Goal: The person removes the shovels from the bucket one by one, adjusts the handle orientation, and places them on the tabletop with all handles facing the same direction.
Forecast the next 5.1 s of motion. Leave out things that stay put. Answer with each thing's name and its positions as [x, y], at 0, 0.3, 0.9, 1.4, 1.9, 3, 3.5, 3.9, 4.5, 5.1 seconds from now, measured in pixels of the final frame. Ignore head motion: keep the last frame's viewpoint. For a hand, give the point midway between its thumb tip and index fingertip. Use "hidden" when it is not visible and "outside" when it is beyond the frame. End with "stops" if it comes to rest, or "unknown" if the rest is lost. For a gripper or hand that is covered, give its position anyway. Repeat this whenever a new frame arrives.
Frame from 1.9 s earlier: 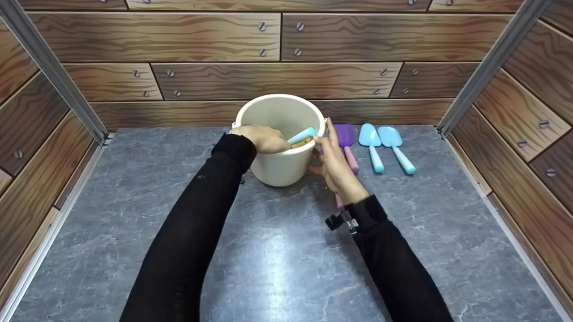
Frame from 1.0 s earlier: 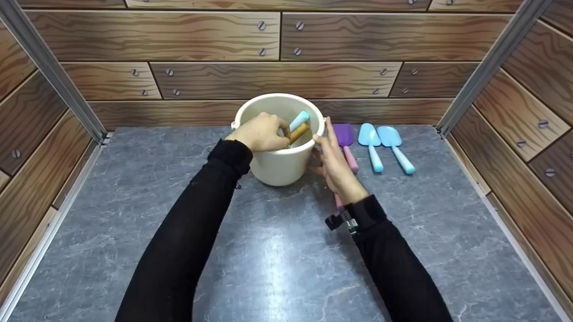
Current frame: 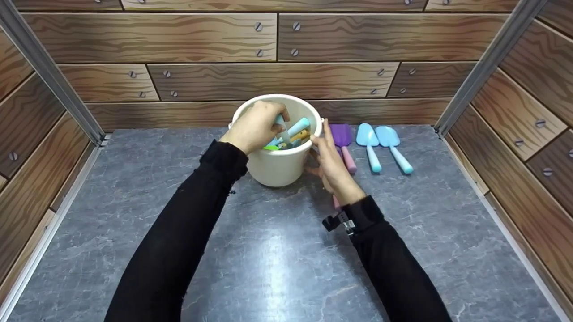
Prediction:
light blue pointed shovel: [284, 131] [282, 130] [277, 127] [271, 118] [264, 104] [238, 101] [223, 104] [215, 116] [208, 128] [205, 141]
left hand: [295, 131] [292, 128] [282, 121] [273, 115] [264, 109] [236, 112] [223, 114] [218, 125] [212, 140] [209, 151]

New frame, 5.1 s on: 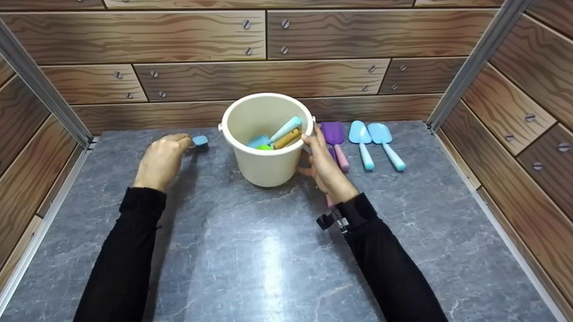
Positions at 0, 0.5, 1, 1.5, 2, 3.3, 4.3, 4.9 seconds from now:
left hand: [199, 152] [201, 158] [202, 167] [204, 176] [205, 181] [221, 133] [266, 126] [287, 130]

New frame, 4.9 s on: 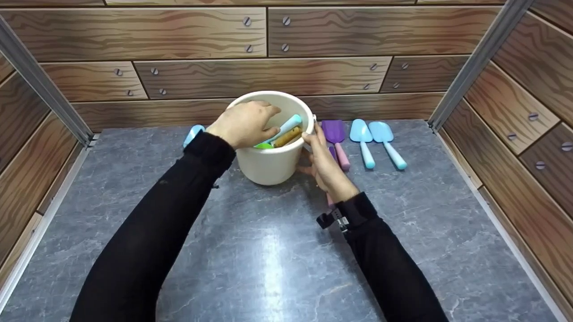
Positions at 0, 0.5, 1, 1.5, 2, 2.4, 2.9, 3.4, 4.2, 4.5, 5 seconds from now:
green shovel with wooden handle: [280, 140] [280, 140] [292, 133] [292, 138] [291, 137] [291, 138] [279, 139] [269, 136] [257, 131] [253, 129] [248, 124]
left hand: [288, 128] [300, 140] [305, 138] [300, 144] [298, 145] [300, 148] [288, 145] [280, 145] [268, 141] [264, 136] [259, 128]

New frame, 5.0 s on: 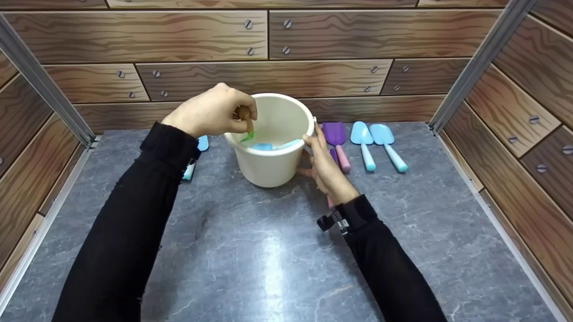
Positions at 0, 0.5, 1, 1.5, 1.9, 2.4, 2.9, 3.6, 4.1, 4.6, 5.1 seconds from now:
green shovel with wooden handle: [248, 127] [243, 120] [244, 109] [235, 100] [221, 101] [202, 110] [190, 122] [179, 137] [170, 141] [162, 142] [162, 145]
left hand: [260, 130] [254, 127] [244, 122] [236, 122] [229, 126] [205, 130] [191, 139] [180, 153] [176, 158] [170, 159] [176, 165]

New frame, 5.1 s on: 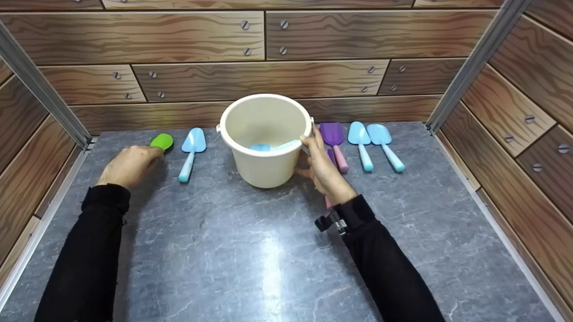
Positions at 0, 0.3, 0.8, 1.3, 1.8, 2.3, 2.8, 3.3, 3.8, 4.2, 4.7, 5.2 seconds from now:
light blue broad shovel: [272, 148] [272, 148] [272, 148] [272, 148] [272, 148] [272, 148] [272, 148] [272, 148] [272, 148] [272, 148] [289, 143] hidden
left hand: [173, 166] [176, 171] [179, 173] [176, 176] [185, 158] [200, 136] [217, 122] [245, 122] [275, 129] [286, 138] [298, 148] [296, 155]

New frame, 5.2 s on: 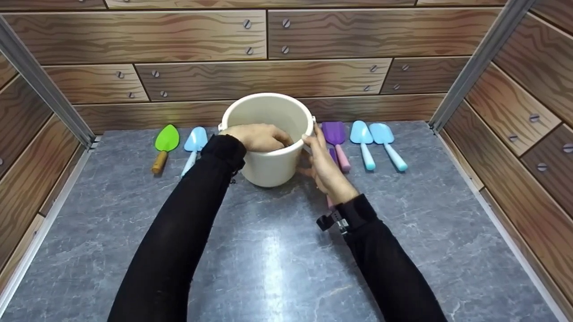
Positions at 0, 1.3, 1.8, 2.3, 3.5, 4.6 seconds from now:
light blue broad shovel: hidden [276, 135] [261, 134] [259, 133] [249, 108] [210, 109]
left hand: [298, 155] [287, 148] [274, 142] [269, 135] [252, 113] [213, 120]

